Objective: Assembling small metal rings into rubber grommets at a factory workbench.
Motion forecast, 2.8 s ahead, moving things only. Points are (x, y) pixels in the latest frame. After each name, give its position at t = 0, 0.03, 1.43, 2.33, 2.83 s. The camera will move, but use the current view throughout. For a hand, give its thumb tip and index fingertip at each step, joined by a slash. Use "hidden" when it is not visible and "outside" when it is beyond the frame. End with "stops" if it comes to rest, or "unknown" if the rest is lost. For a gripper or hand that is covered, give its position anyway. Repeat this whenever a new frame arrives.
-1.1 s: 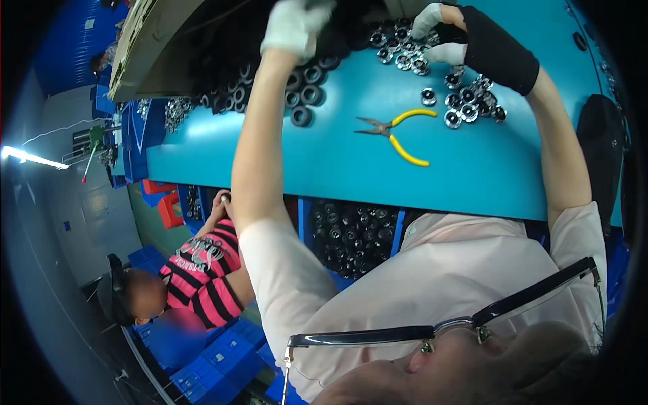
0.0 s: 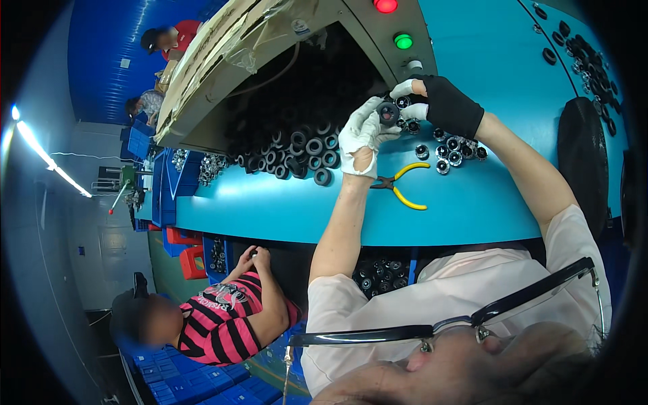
shiny metal ring: (403, 102) (403, 103) (399, 104) (391, 122) hidden
left hand: (374, 113)/(376, 101) (374, 113)/(376, 101) (357, 110)/(388, 108) (374, 109)/(401, 111) (405, 123)/(392, 114)
right hand: (405, 113)/(398, 97) (405, 113)/(398, 97) (399, 113)/(395, 99) (396, 132)/(386, 115) (405, 133)/(396, 113)

